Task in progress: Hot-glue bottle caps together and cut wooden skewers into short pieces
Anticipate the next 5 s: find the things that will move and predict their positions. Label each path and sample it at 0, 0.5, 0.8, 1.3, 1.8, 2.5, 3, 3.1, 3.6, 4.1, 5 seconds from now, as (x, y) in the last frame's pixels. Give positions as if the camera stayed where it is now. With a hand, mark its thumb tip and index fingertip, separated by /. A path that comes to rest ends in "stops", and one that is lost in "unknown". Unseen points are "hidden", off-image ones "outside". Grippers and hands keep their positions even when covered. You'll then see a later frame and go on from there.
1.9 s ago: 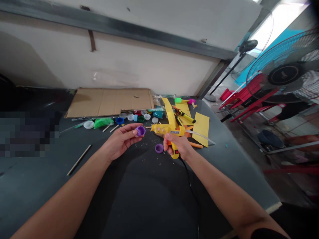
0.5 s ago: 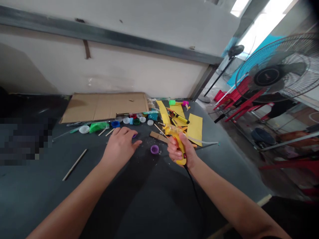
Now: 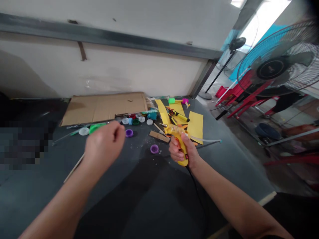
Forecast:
yellow hot glue gun: (177, 137) (177, 138) (174, 140) (170, 143) stops
light purple bottle cap: (155, 149) (155, 149) (145, 142) (143, 141) (145, 143) (145, 142) (144, 141) (144, 141) (143, 140) stops
left hand: (123, 129)/(120, 138) (156, 152)/(153, 142) (147, 145)/(147, 139) (145, 144)/(145, 137) (146, 145)/(147, 139) (146, 145)/(147, 139) (145, 145)/(145, 138) (144, 144)/(145, 137) (143, 143)/(144, 136) (142, 142)/(144, 136) (143, 142)/(144, 133)
right hand: (183, 133)/(178, 146) (183, 134)/(177, 147) (170, 142)/(169, 151) (162, 147)/(165, 154) (160, 149)/(165, 153) (160, 149)/(163, 151) (161, 149)/(163, 150) (161, 149)/(163, 150) (161, 149)/(164, 150) (160, 150)/(163, 152) (160, 151)/(163, 153)

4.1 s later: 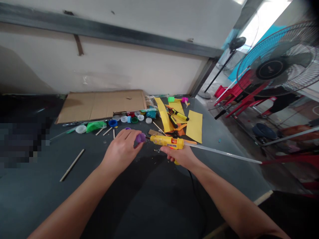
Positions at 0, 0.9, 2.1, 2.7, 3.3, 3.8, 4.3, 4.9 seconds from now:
light purple bottle cap: (141, 137) (140, 137) (144, 139) (144, 141) (145, 142) (145, 143) (145, 142) (146, 140)
left hand: (141, 141)/(143, 134) (142, 140)/(143, 131) (141, 132)/(146, 142) (143, 134)/(147, 144) (143, 134)/(147, 145) (143, 135)/(147, 145) (143, 135)/(147, 145) (144, 136)/(149, 139)

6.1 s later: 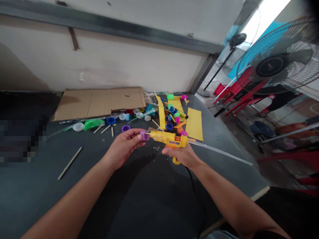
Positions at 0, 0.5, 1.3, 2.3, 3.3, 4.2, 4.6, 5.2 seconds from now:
right hand: (161, 151)/(159, 142) (161, 151)/(160, 142) (160, 149)/(161, 146) (161, 147)/(160, 144) (162, 145)/(161, 144) stops

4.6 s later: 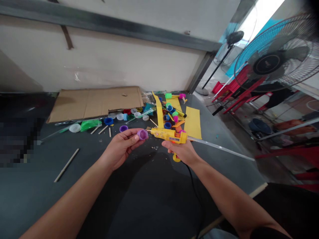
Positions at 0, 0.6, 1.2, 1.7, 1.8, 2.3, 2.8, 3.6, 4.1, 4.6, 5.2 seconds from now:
left hand: (141, 135)/(143, 130) (140, 134)/(142, 130) (139, 134)/(143, 132) (138, 132)/(141, 130) (138, 132)/(141, 130) (137, 133)/(139, 127) (137, 133)/(138, 127) (138, 133)/(138, 127) (139, 134)/(140, 127) stops

